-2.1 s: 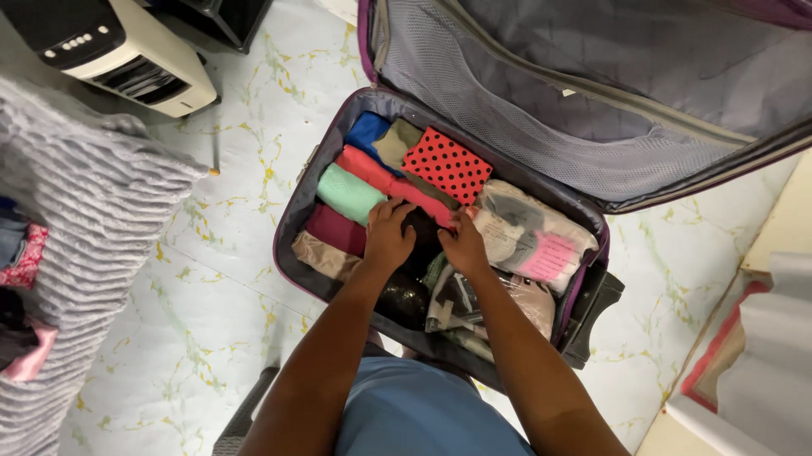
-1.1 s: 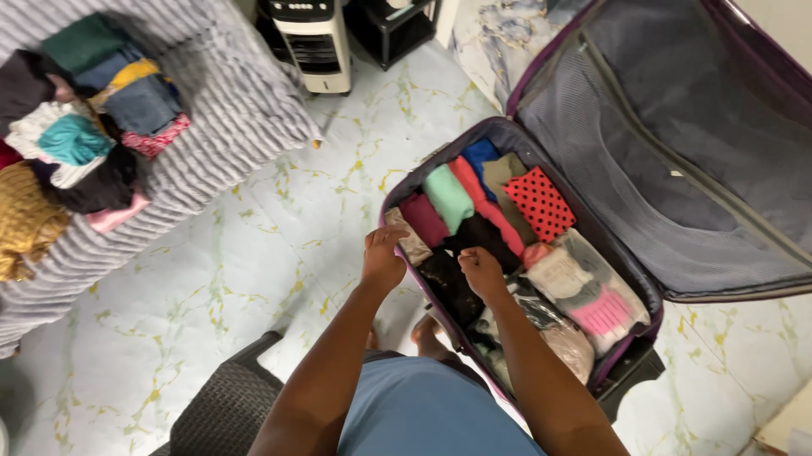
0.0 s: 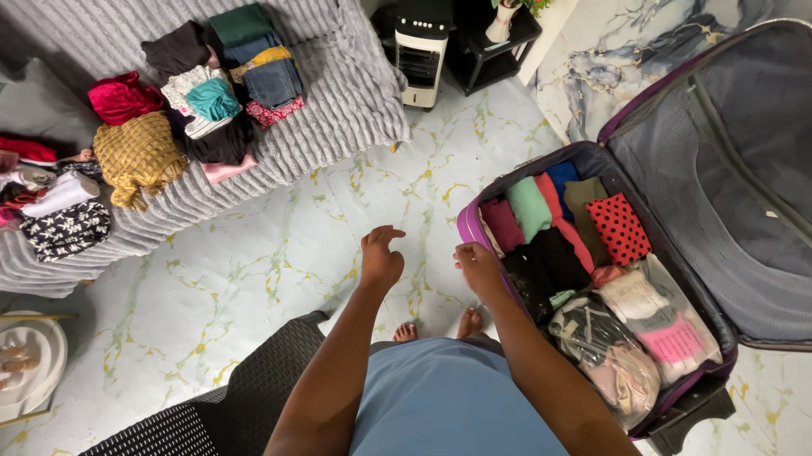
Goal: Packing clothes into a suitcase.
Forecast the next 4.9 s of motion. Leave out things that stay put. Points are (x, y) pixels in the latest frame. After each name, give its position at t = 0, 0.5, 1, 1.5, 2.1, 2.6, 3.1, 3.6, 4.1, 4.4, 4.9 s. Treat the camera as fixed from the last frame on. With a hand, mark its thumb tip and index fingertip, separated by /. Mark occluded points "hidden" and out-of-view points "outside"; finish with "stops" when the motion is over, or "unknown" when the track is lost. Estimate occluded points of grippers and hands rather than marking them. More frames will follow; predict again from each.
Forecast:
left hand: (389, 258)/(403, 236) (390, 277)/(399, 252) (409, 277)/(412, 252) (398, 236)/(397, 218) (346, 157)/(344, 142) (303, 98)/(300, 84) (284, 44)/(281, 30) (270, 11)/outside outside outside outside
right hand: (458, 251)/(456, 251) (457, 257)/(454, 258) (467, 245)/(466, 248) (453, 213)/(454, 216) (400, 141)/(402, 146) (359, 82)/(361, 85) (332, 28)/(335, 34) (317, 3)/(322, 10) outside outside outside

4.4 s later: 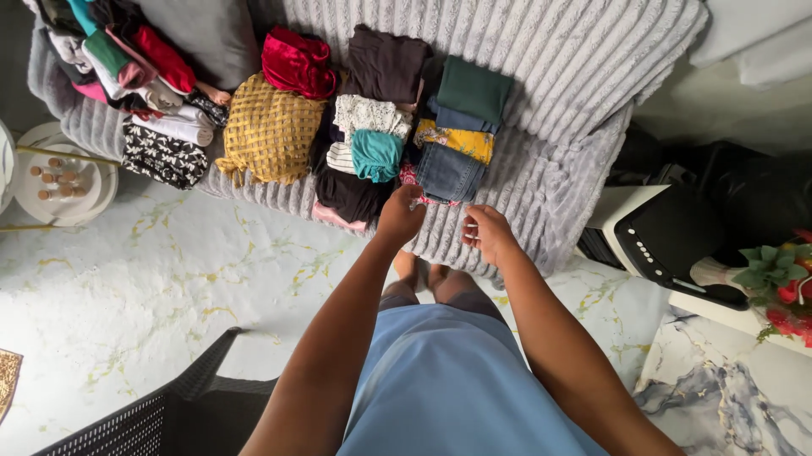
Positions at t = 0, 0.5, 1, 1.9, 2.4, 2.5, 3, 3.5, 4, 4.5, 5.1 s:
dark green pants: (473, 89) (473, 89) (473, 89) (431, 64) (435, 127) (439, 139) (432, 189) (467, 228) (534, 315) (543, 403) outside
left hand: (420, 205)/(419, 190) (429, 148)/(425, 133) (427, 98)/(422, 84) (429, 72)/(417, 86) (390, 103)/(412, 120) (393, 111)/(417, 128) (402, 188)/(415, 190) (448, 261)/(451, 216) (517, 329)/(512, 300) (532, 405)/(521, 392) outside
right hand: (469, 207)/(469, 212) (470, 142)/(466, 148) (463, 76)/(464, 88) (457, 81)/(457, 81) (467, 131)/(461, 123) (474, 139)/(469, 134) (464, 185)/(469, 182) (481, 230)/(482, 220) (547, 323)/(538, 296) (555, 423)/(553, 381) outside

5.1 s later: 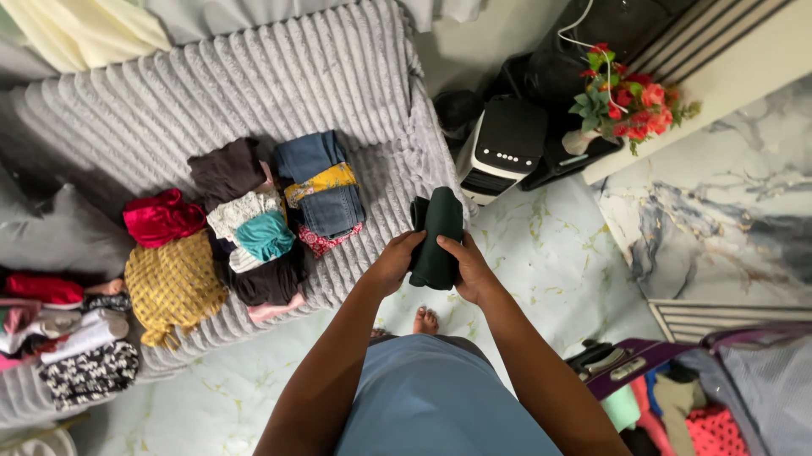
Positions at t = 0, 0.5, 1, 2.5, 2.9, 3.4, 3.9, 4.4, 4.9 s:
dark green pants: (436, 237) (434, 244) (433, 230) (597, 432) (593, 431) outside outside outside outside
left hand: (421, 233)/(430, 233) (426, 241)/(430, 231) (426, 220)/(437, 217) (613, 389)/(596, 392) (649, 400)/(626, 425) outside outside outside outside
right hand: (442, 239)/(447, 228) (428, 247)/(433, 239) (423, 225)/(433, 224) outside/(599, 443) outside outside outside outside outside

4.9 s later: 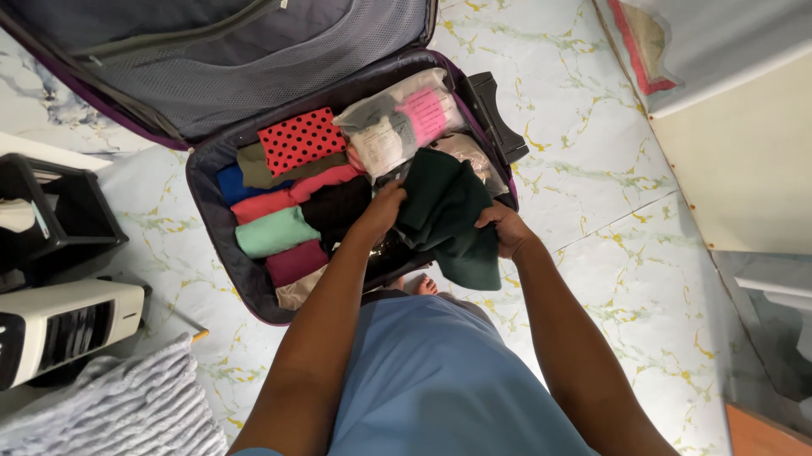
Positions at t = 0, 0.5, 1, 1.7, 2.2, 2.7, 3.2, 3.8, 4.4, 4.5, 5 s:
dark green pants: (449, 213) (445, 205) (450, 178) (428, 136) (423, 123) (423, 123) (423, 127) (429, 122) (412, 123) (417, 129) (419, 136)
left hand: (404, 193)/(412, 191) (408, 184)/(407, 182) (394, 148)/(402, 148) (394, 101)/(403, 113) (421, 119)/(412, 114) (422, 126)/(410, 114) (411, 107)/(395, 95) (428, 127)/(402, 71) (385, 85)/(397, 105) (399, 94)/(406, 114) (404, 115)/(396, 99)
right hand: (480, 223)/(458, 207) (479, 217)/(459, 197) (502, 208)/(501, 209) (427, 125)/(437, 95) (419, 101)/(439, 106) (420, 103)/(439, 110) (423, 101)/(430, 97) (436, 82)/(432, 94) (422, 111)/(424, 103) (424, 110)/(427, 93) (425, 110)/(421, 112)

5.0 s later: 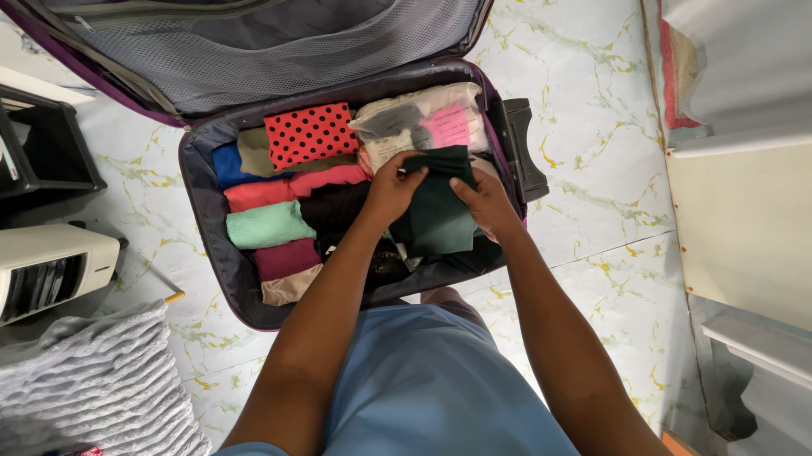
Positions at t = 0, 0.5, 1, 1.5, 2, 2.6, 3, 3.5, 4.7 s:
dark green pants: (440, 203) (432, 195) (409, 175) (410, 182) (413, 186) (410, 207) (413, 224) (426, 248) (394, 281)
left hand: (428, 176)/(422, 155) (406, 157)/(402, 144) (372, 82)/(358, 63) (402, 207)/(386, 212) (412, 243)/(392, 223) (397, 250)/(377, 233) (423, 272)/(391, 243) (433, 347)/(439, 313) (423, 366)/(428, 347)
right hand: (452, 181)/(447, 178) (444, 183)/(441, 179) (450, 202)/(462, 182) (477, 250)/(508, 224) (474, 266)/(507, 233) (473, 274)/(479, 268) (478, 298)/(480, 290) (495, 333)/(493, 329) (474, 343)/(473, 318)

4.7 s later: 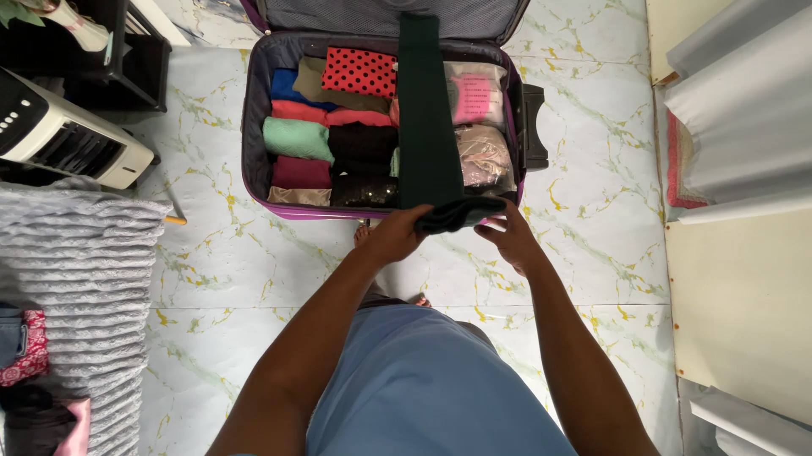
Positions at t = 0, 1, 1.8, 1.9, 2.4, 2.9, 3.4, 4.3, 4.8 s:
dark green pants: (429, 139) (427, 57) (443, 7) (441, 2) (441, 5) (446, 3) (436, 21) (449, 86) (472, 144)
left hand: (427, 229)/(438, 211) (412, 35)/(413, 21) outside outside outside outside (419, 49)/(418, 63) (441, 123)/(435, 98) (472, 198)/(462, 181)
right hand: (478, 227)/(483, 207) (458, 54)/(457, 55) outside outside outside (469, 16)/(488, 22) (445, 49)/(449, 62) (473, 127)/(491, 127) (501, 191)/(518, 182)

